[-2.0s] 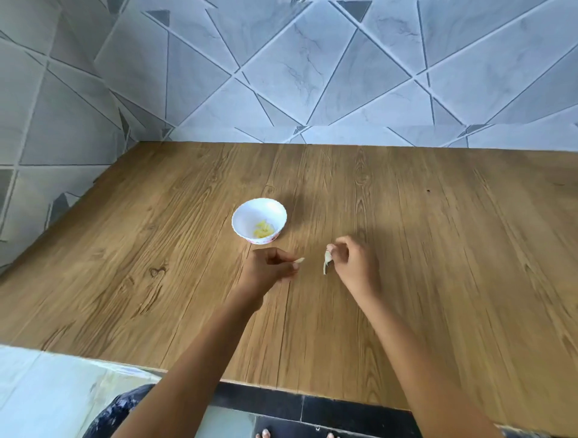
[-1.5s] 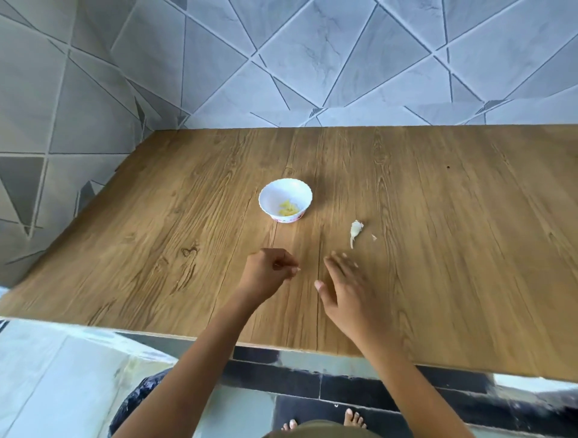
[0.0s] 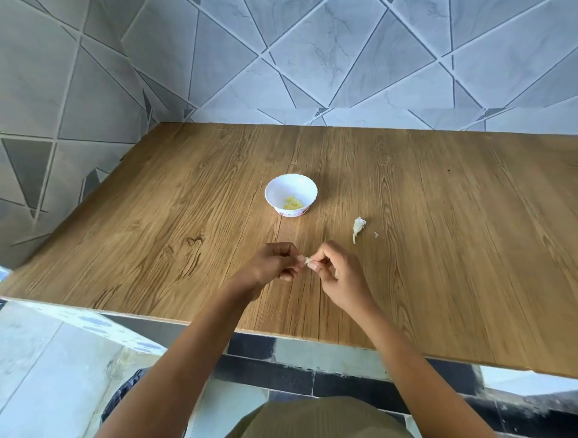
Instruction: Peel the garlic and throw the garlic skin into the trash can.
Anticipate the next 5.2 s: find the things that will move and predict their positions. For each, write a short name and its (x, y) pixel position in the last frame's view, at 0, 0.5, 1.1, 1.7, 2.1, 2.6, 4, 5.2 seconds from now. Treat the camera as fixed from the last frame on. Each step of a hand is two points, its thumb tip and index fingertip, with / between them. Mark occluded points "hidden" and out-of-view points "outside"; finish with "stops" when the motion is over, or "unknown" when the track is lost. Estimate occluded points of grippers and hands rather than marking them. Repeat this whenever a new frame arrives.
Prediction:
left hand: (305, 261)/(302, 267) (310, 257)/(310, 256) (302, 257)/(305, 255) (306, 259)/(303, 264) (302, 257)/(300, 263) (293, 257)/(287, 257) (305, 254)/(305, 252) (298, 260)/(296, 251)
right hand: (312, 262)/(314, 265) (313, 263)/(309, 265) (312, 261)/(310, 257) (315, 261)/(316, 263) (316, 261)/(313, 265) (319, 259)/(318, 259) (320, 250)/(315, 260) (302, 261)/(306, 251)

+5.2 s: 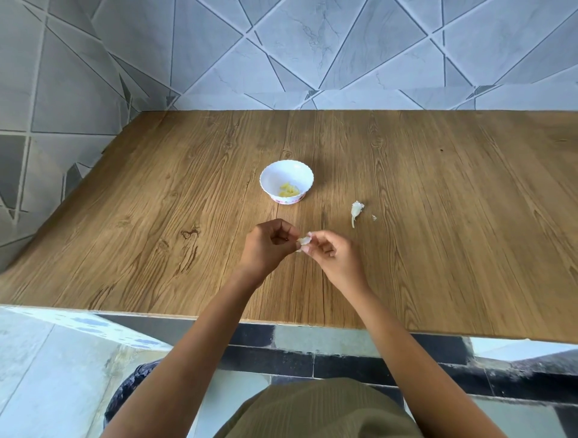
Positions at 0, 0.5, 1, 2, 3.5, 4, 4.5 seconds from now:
garlic clove: (304, 240) (308, 241) (302, 239) (294, 237) (260, 228) stops
bunch of white garlic skins: hidden (311, 234) (291, 263) (291, 263) (326, 256) (359, 264) (375, 268)
left hand: (299, 247)/(297, 238) (301, 242)/(304, 239) (295, 239)/(298, 239) (288, 241)/(291, 239) (321, 253)/(323, 254) (353, 249)/(365, 249) (331, 261)/(336, 260)
right hand: (303, 248)/(306, 237) (313, 241)/(306, 247) (315, 246)/(309, 233) (311, 250)/(310, 244) (362, 249)/(356, 239) (362, 245)/(353, 242) (380, 250)/(366, 243)

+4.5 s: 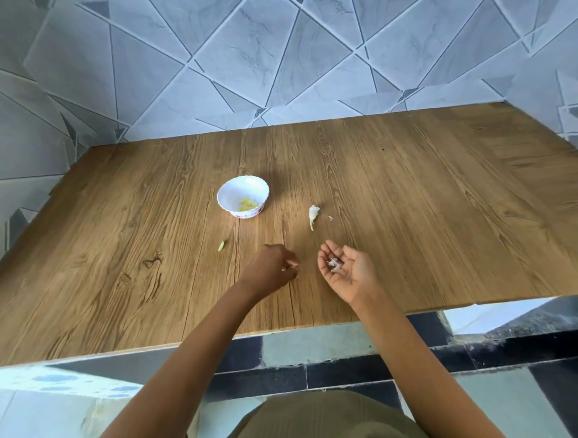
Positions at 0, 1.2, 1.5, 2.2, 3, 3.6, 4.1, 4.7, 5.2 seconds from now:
bunch of white garlic skins: (334, 264) (366, 253) (365, 251) (333, 251) (255, 285) outside outside hidden hidden
left hand: (295, 265)/(299, 263) (322, 210)/(333, 207) (327, 211)/(333, 213) (316, 240)/(329, 239) (204, 291)/(207, 280) outside outside outside outside
right hand: (337, 246)/(323, 242) (369, 241)/(357, 234) (368, 238)/(357, 231) (335, 238)/(323, 235) (253, 268)/(235, 272) (79, 436)/outside outside outside (129, 432)/outside

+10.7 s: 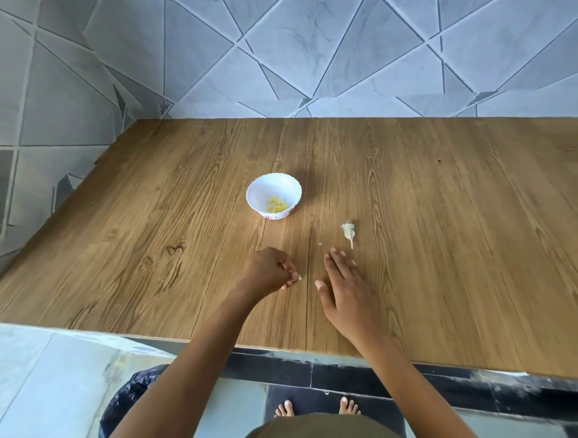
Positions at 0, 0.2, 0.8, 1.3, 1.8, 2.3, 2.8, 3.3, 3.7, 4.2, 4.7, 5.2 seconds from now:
garlic clove: (298, 277) (299, 278) (302, 266) (305, 266) (309, 259) (311, 260) (310, 257) (313, 259) (310, 256) (301, 253) (306, 262) (306, 264)
left hand: (293, 272)/(293, 277) (296, 271)/(295, 275) (298, 266)/(298, 267) (296, 263)/(295, 269) (302, 258)/(304, 263) (294, 254)/(292, 264) (302, 257)/(302, 259) (305, 258)/(305, 256) (303, 259)/(307, 255) (294, 252)/(297, 256) (300, 260)/(304, 263) (290, 264)/(295, 265)
right hand: (321, 279)/(329, 261) (319, 279)/(327, 261) (303, 266)/(302, 270) (304, 266)/(305, 273) (311, 258)/(308, 265) (314, 259)/(312, 266) (312, 255)/(309, 262) (316, 255)/(313, 269) (314, 256)/(311, 263) (309, 262)/(320, 275) (311, 261)/(309, 263) (313, 266)/(310, 260)

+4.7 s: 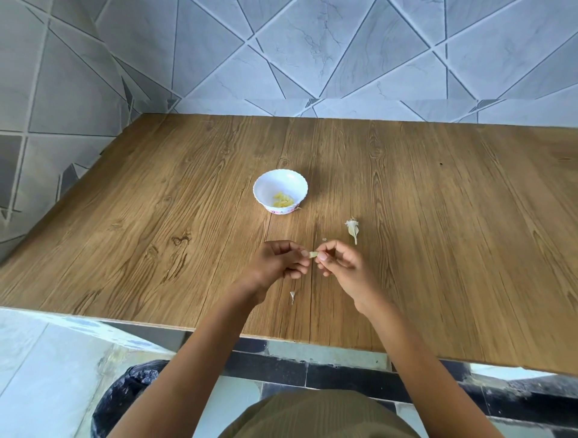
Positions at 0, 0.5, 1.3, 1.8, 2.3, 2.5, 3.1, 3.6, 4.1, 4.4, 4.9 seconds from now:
garlic clove: (312, 255) (312, 257) (252, 240) stops
bunch of white garlic skins: hidden (315, 263) (315, 263) (315, 263) (318, 273) (309, 296) (341, 269) (379, 285) (388, 284) (386, 284) (369, 281)
left hand: (306, 253)/(310, 256) (296, 257)/(300, 258) (248, 241)/(248, 238) (306, 242)/(334, 236) (282, 267)/(311, 270) (292, 288)/(313, 277) (320, 264)/(329, 261) (323, 247)/(332, 244) (313, 251)/(329, 253) (321, 279)/(329, 275) (327, 253)/(340, 254)
right hand: (316, 254)/(315, 256) (319, 259)/(316, 253) (347, 271)/(354, 255) (349, 276)/(357, 258) (345, 271)/(352, 252) (340, 261)/(343, 244) (345, 257)/(328, 252) (357, 260)/(345, 253) (368, 262)/(355, 254) (367, 262)/(355, 254) (352, 258)/(337, 253)

